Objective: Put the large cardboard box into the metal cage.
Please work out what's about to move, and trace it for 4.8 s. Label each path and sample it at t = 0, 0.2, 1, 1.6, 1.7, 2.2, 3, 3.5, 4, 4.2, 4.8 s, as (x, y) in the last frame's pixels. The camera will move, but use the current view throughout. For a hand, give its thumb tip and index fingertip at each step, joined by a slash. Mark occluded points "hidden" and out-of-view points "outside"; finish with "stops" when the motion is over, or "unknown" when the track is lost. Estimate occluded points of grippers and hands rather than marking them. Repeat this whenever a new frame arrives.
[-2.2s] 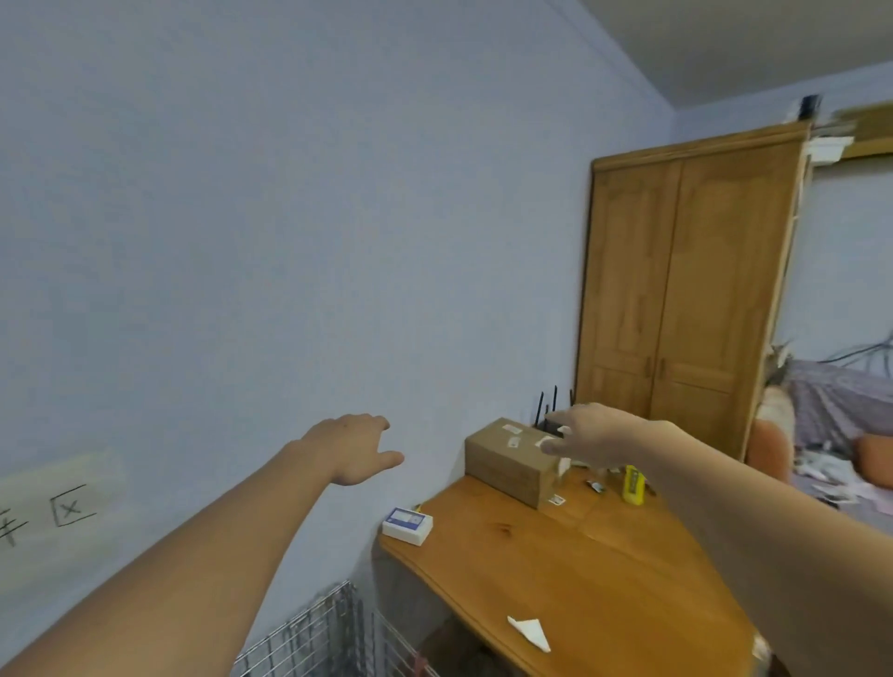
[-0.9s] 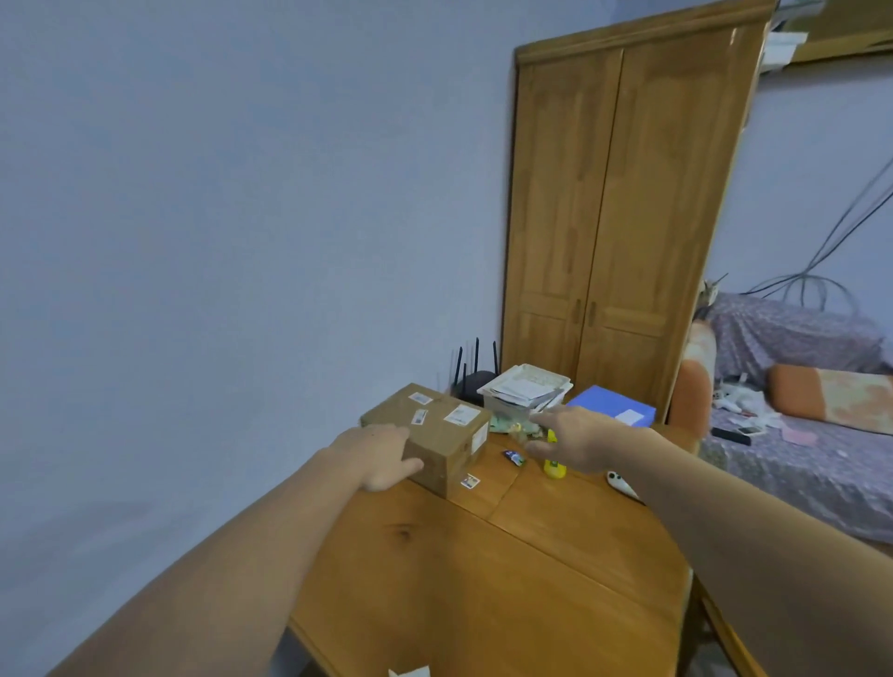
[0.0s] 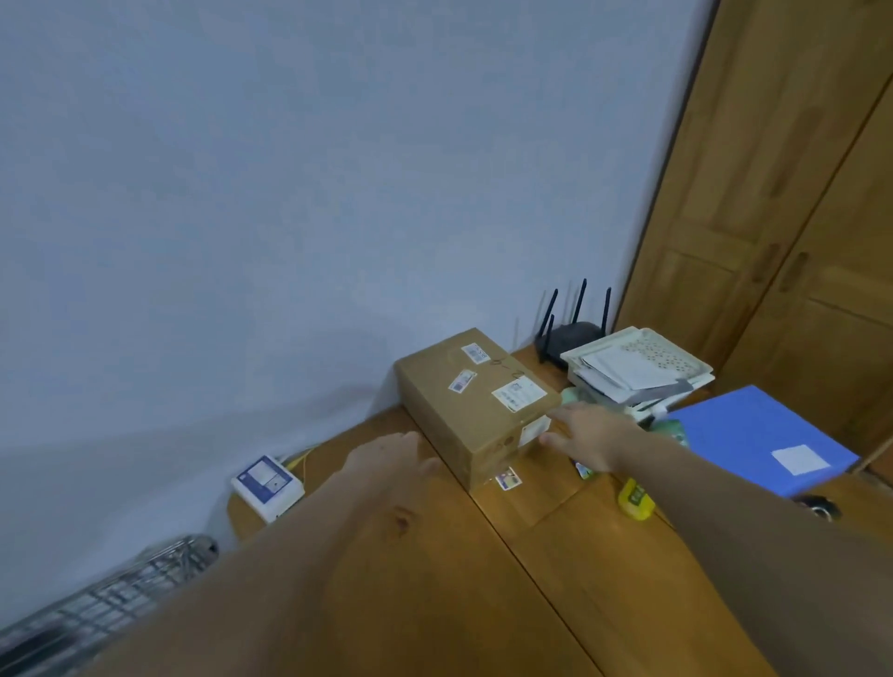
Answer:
large cardboard box marked 2-4: (476, 401) (476, 401) (474, 404) (475, 402) (474, 402) (459, 391) (481, 353) (222, 481) outside hidden hidden
right hand: (538, 433)/(545, 408) (535, 417)/(542, 399) (513, 387)/(535, 388) (508, 386)/(542, 382) (510, 386)/(542, 384) (494, 385)/(524, 385) (585, 318)/(585, 343) (346, 432)/(369, 451) outside outside outside

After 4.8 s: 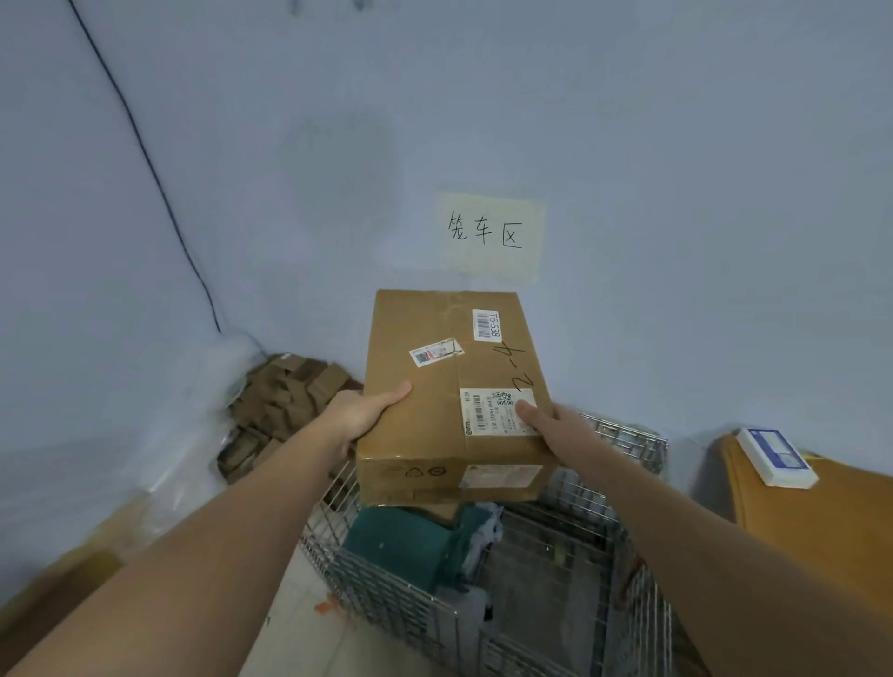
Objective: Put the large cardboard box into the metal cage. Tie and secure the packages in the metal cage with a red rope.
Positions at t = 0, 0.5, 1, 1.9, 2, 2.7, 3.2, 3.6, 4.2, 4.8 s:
large cardboard box marked 2-4: (451, 391) (414, 416) (405, 474) (414, 471) (413, 469) (424, 459) stops
left hand: (417, 384)/(392, 409) (381, 404)/(369, 416) (376, 468)/(365, 464) (383, 468)/(368, 457) (381, 469)/(368, 455) (397, 413)/(398, 403) (420, 233)/(423, 208) (449, 208)/(451, 185) (470, 270)/(479, 250) (568, 412)/(575, 394)
right hand: (519, 402)/(519, 414) (445, 438)/(449, 444) (417, 500)/(427, 500) (425, 500)/(435, 501) (424, 498)/(434, 499) (442, 405)/(463, 399) (492, 221)/(522, 207) (519, 197)/(548, 182) (566, 302)/(603, 292) (645, 472)/(678, 469)

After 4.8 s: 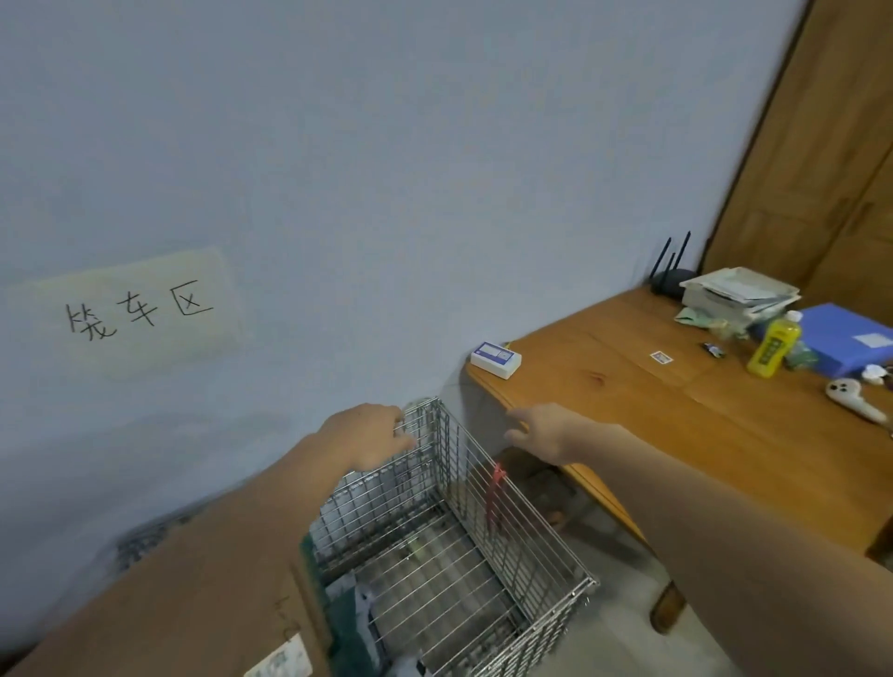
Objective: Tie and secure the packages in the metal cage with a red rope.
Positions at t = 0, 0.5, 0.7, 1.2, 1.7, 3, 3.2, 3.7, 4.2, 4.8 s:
red rope: (495, 489) (495, 489) (495, 489) (498, 491) (492, 465) (416, 421) (377, 408) (302, 366) (241, 418) (187, 493)
left hand: (416, 435)/(400, 415) (483, 455)/(470, 457) (487, 464)/(479, 470) (497, 485)/(492, 490) (492, 453)/(487, 462) (312, 396)/(317, 407) (302, 421)/(261, 404) (306, 356)/(328, 372) (166, 438)/(207, 459) (169, 553)/(203, 561)
right hand: (505, 430)/(511, 409) (529, 457)/(530, 456) (521, 469)/(521, 467) (500, 479)/(498, 462) (499, 455)/(497, 450) (453, 316)/(437, 317) (426, 312)/(411, 310) (334, 351)/(321, 350) (365, 366)/(360, 377) (261, 408)/(259, 405)

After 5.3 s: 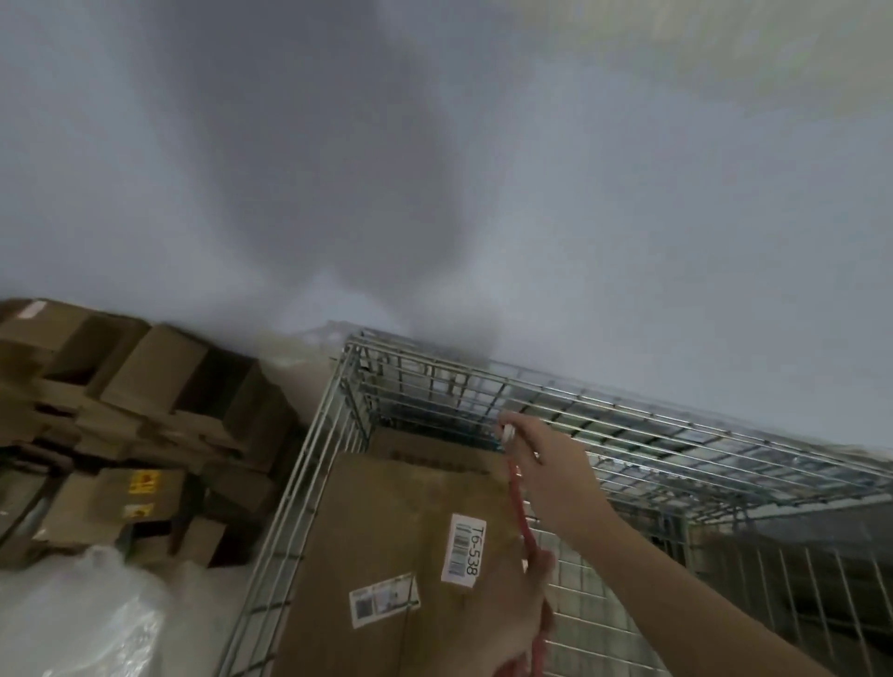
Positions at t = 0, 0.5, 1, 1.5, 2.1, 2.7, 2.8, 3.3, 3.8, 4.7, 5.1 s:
red rope: (527, 537) (502, 607) (451, 549) (455, 542) (461, 556) (473, 554) (474, 552) (475, 523) (477, 516) (483, 409) (488, 425)
left hand: (548, 532)/(546, 552) (495, 461)/(485, 455) (459, 421)/(449, 455) (442, 401)/(443, 415) (454, 401)/(448, 416) (457, 406)/(463, 419) (457, 405)/(464, 419) (454, 401)/(465, 417) (440, 408)/(439, 428) unknown
right hand: (509, 429)/(492, 421) (503, 433)/(492, 433) (479, 407)/(479, 423) (482, 432)/(464, 408) (473, 429)/(468, 406) (486, 412)/(484, 433) (489, 411)/(487, 433) (480, 409)/(478, 428) (448, 432)/(465, 409) (577, 517)/(588, 535) (676, 661)/(685, 672)

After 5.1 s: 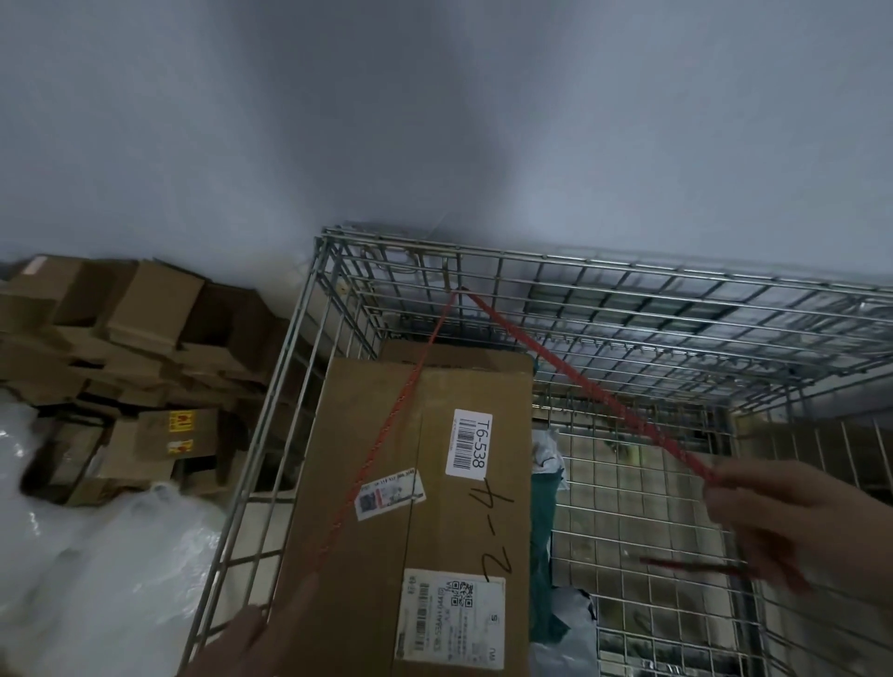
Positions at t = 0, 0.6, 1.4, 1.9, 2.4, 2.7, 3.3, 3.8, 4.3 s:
red rope: (477, 302) (477, 308) (482, 419) (521, 476) (539, 557) (547, 568) (453, 560) (453, 633) (399, 591)
right hand: (698, 513)/(710, 527) outside/(681, 606) outside outside (624, 608)/(614, 601) (602, 670)/outside outside outside/(570, 639) outside

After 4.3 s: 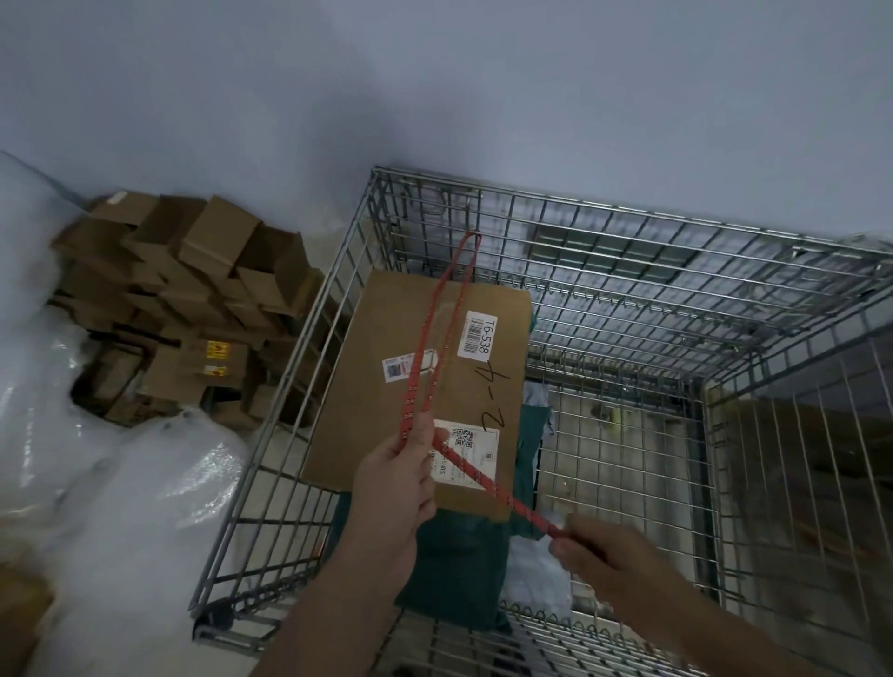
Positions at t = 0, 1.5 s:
left hand: (426, 419)/(447, 442) (396, 433)/(412, 452)
right hand: (556, 546)/(558, 572) (687, 539)/(680, 547)

